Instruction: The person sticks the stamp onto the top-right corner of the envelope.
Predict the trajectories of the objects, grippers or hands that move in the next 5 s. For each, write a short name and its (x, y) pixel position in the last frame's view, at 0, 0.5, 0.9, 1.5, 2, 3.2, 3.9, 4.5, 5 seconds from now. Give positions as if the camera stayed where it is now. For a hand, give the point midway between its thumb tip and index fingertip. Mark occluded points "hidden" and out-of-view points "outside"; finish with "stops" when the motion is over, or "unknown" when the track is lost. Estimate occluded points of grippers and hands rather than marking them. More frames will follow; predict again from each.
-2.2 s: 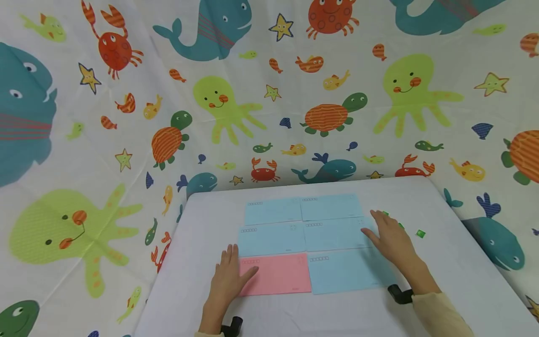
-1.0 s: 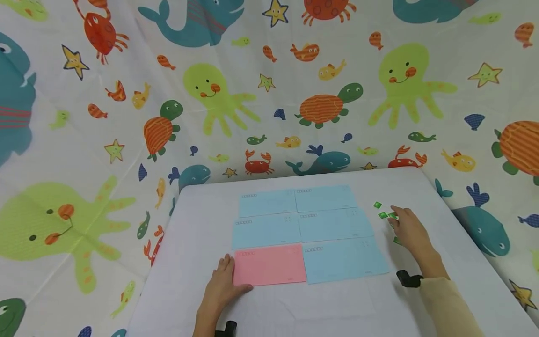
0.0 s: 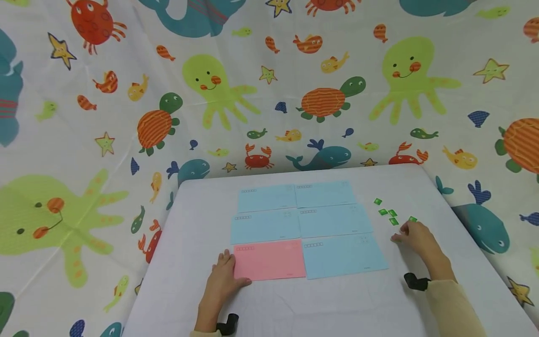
green postage stamp: (397, 237) (396, 237) (396, 237) (398, 235) (392, 229) (362, 220) (333, 225) (308, 232) (294, 239)
right hand: (397, 237) (396, 240) (397, 240) (399, 236) (394, 230) (361, 218) (331, 224) (306, 231) (292, 239)

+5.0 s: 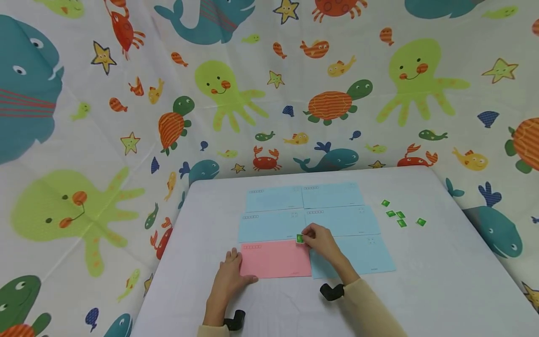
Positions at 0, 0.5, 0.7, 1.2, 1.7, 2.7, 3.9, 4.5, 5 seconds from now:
green postage stamp: (300, 238) (294, 245) stops
right hand: (298, 238) (293, 242) (292, 244) (289, 247) (288, 248) (294, 246) (330, 227) (353, 219) (370, 218)

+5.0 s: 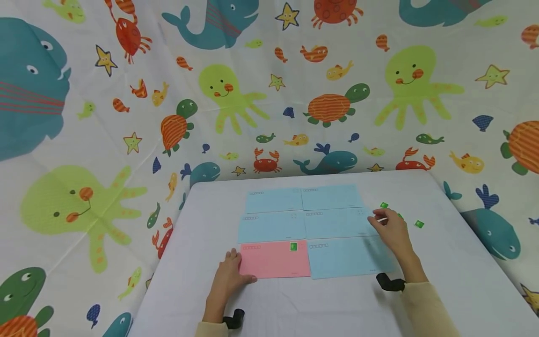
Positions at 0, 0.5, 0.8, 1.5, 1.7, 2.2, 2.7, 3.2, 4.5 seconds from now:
right hand: (369, 216) (385, 213) (392, 213) (404, 219) (403, 224) (400, 227) (401, 228) (404, 226) (407, 229)

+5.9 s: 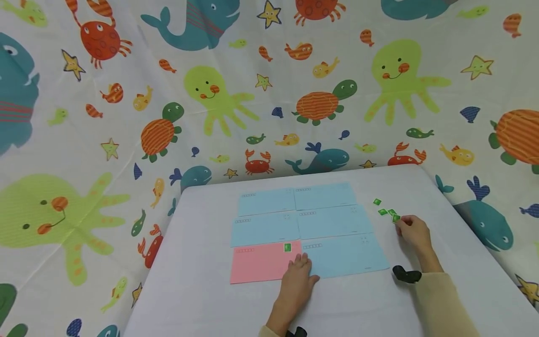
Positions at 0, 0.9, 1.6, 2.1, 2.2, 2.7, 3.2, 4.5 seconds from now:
green postage stamp: (396, 218) (374, 221) (361, 227) (357, 232) (357, 232) (356, 238) stops
right hand: (399, 222) (375, 224) (363, 229) (359, 234) (359, 235) (357, 240) (355, 241) (366, 234)

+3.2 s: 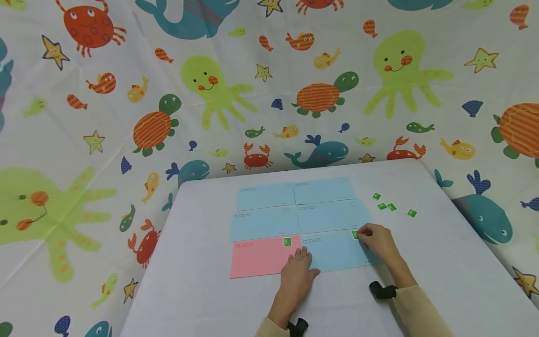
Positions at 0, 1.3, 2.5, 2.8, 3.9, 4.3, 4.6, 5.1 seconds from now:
right hand: (356, 237) (367, 230) (411, 216) (416, 215) (412, 213) stops

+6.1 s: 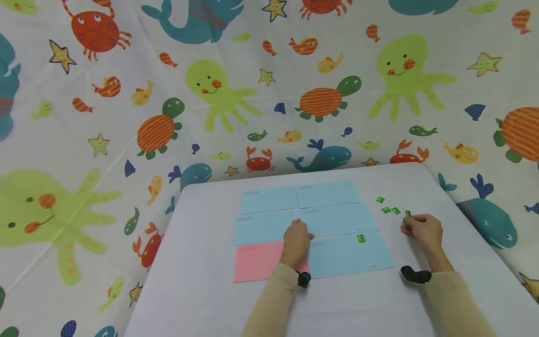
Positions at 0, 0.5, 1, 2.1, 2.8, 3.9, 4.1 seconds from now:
green postage stamp: (408, 213) (399, 213) (389, 211) (365, 205) (355, 207) (350, 207) (350, 206)
right hand: (406, 219) (396, 215) (391, 211) (365, 206) (354, 206) stops

